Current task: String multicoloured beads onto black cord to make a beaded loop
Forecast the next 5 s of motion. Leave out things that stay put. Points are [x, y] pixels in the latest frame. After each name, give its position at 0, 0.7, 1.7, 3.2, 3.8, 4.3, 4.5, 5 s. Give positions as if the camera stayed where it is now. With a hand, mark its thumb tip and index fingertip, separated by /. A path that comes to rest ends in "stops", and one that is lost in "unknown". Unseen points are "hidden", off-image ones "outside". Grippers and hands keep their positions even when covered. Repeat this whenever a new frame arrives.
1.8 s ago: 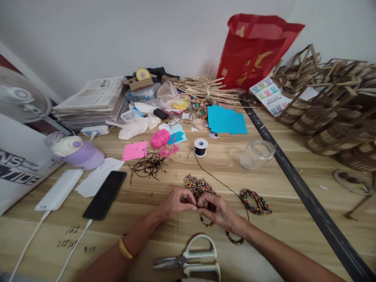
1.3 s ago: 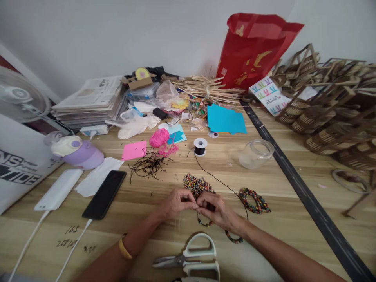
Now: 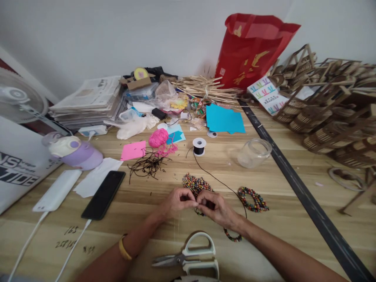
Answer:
black cord strung with multicoloured beads: [203, 215] [207, 221] [207, 221] [208, 221] [204, 221] stops
left hand: [199, 206]/[194, 205] [194, 197]/[190, 199] [191, 197]/[192, 200] [194, 203]/[194, 200] stops

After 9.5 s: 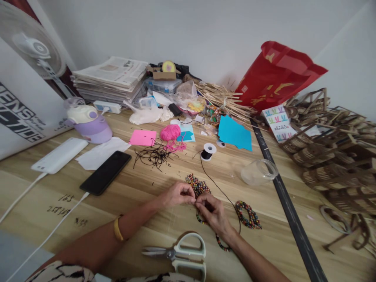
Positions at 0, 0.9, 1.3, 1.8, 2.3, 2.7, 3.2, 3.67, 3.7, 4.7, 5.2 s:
right hand: [197, 203]/[197, 208] [200, 199]/[200, 203] [200, 199]/[200, 202] [200, 198]/[200, 201] [201, 199]/[200, 201] [201, 199]/[201, 199] [201, 199]/[201, 200] [201, 199]/[200, 202] [201, 199]/[200, 202] [200, 200]/[200, 206] [200, 201]/[200, 207]

